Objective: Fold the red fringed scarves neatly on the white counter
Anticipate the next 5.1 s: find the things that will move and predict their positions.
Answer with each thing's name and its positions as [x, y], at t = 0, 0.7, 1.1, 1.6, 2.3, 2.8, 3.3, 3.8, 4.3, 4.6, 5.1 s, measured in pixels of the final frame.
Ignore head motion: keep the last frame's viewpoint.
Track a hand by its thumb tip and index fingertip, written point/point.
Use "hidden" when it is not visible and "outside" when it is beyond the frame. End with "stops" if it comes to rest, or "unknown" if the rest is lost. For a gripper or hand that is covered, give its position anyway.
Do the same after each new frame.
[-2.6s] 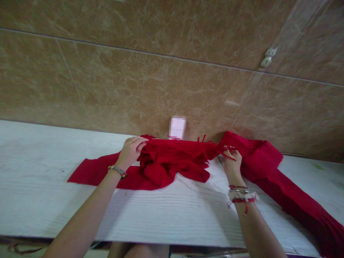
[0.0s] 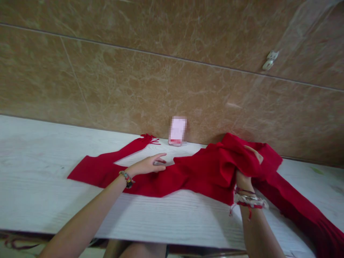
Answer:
red fringed scarf: [185, 173] [174, 166] [176, 158] [163, 166] [164, 167] [175, 159] [166, 163] [167, 163] [177, 150] [178, 155] [178, 156]
left hand: [165, 168]/[167, 155] [134, 137]/[136, 133] [149, 153]/[151, 142] [154, 157]/[157, 152] [148, 149]/[149, 143] [140, 144]/[140, 139] [154, 162]/[152, 150] [147, 167]/[159, 157] [125, 136]/[126, 131] [136, 148]/[144, 139] [148, 150]/[152, 144]
right hand: [246, 150]/[242, 145] [194, 163]/[190, 155] [226, 157]/[219, 150] [172, 186]/[169, 179] [176, 178]/[174, 181] [225, 152]/[220, 149] [174, 172]/[171, 169] [180, 166]/[177, 166] [222, 151]/[217, 150] [212, 156]/[204, 151] [192, 159]/[188, 159]

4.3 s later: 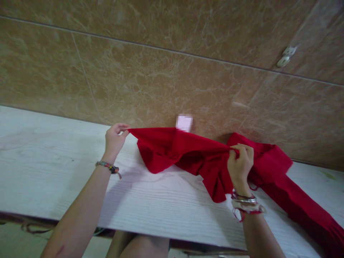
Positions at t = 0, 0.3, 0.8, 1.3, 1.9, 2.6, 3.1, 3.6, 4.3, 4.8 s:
red fringed scarf: [183, 148] [183, 153] [184, 153] [184, 155] [180, 163] [183, 160] [187, 162] [184, 163] [184, 162] [188, 157]
left hand: [131, 132]/[132, 128] [142, 144]/[150, 135] [153, 147]/[158, 141] [146, 137]/[146, 123] [164, 164]/[172, 152] [157, 145]/[159, 137] [152, 147]/[157, 137] [163, 162]/[174, 154] [166, 158]/[172, 153] [146, 140]/[149, 135]
right hand: [229, 151]/[224, 150] [218, 156]/[210, 150] [198, 157]/[193, 158] [219, 152]/[217, 156] [190, 173]/[187, 169] [199, 162]/[195, 164] [208, 158]/[201, 151] [197, 160]/[194, 151] [199, 160]/[196, 164] unknown

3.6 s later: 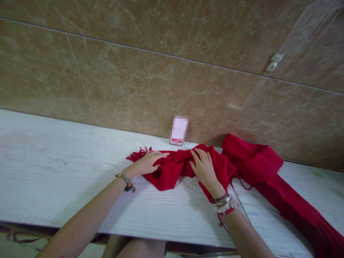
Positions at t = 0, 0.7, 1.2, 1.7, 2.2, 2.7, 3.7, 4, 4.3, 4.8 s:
red fringed scarf: [180, 164] [180, 163] [184, 158] [180, 160] [182, 160] [186, 158] [178, 162] [176, 162] [183, 159] [180, 166]
left hand: [159, 164]/[170, 155] [162, 159]/[168, 154] [142, 142]/[145, 137] [161, 156]/[167, 152] [166, 162]/[170, 150] [166, 161]/[168, 149] [166, 163]/[168, 165] [169, 165]/[170, 168] [151, 142]/[152, 143] [140, 138]/[141, 138]
right hand: [192, 161]/[190, 152] [195, 161]/[192, 165] unknown

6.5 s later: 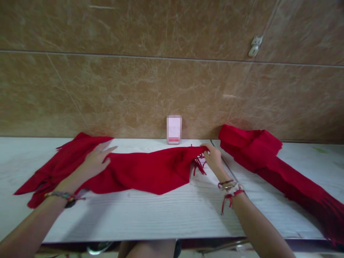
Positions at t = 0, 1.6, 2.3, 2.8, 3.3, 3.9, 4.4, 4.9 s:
red fringed scarf: [116, 172] [114, 186] [121, 189] [121, 192] [120, 199] [116, 192] [120, 195] [106, 180]
left hand: [112, 158]/[117, 149] [155, 163]/[156, 161] [157, 153]/[159, 152] [158, 172]/[164, 170] [165, 176]/[172, 172] [154, 158]/[151, 155] [155, 157]/[152, 147] [152, 173]/[152, 158]
right hand: [206, 152]/[199, 147] [193, 159]/[191, 154] [205, 149]/[201, 149] [206, 171]/[201, 166] [188, 182]/[186, 175] [204, 150]/[207, 143] [183, 156]/[181, 147] [187, 177]/[184, 160]

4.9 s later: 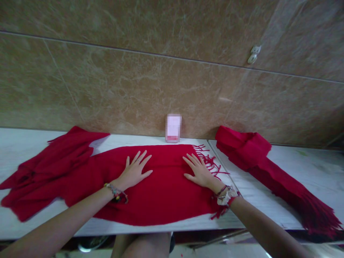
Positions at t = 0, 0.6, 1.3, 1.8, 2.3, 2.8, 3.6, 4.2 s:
red fringed scarf: [105, 176] [106, 172] [105, 163] [104, 163] [106, 162] [105, 160] [111, 159] [118, 167]
left hand: [151, 169]/[151, 156] [157, 161]/[149, 151] [146, 160]/[146, 150] [145, 160]/[145, 150] [145, 160]/[145, 150] [145, 160]/[145, 150] [158, 167]/[162, 156] [177, 186]/[183, 172]
right hand: [185, 174]/[183, 158] [181, 163]/[180, 153] unknown

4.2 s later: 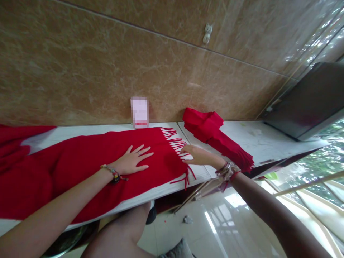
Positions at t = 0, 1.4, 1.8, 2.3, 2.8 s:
left hand: [148, 167]/[153, 154] [149, 165]/[155, 152] [145, 154]/[144, 143] [142, 142]/[139, 132] unknown
right hand: [185, 159]/[181, 155] [180, 166]/[179, 153] [160, 145]/[160, 135] [167, 135]/[167, 129] [167, 131]/[166, 126]

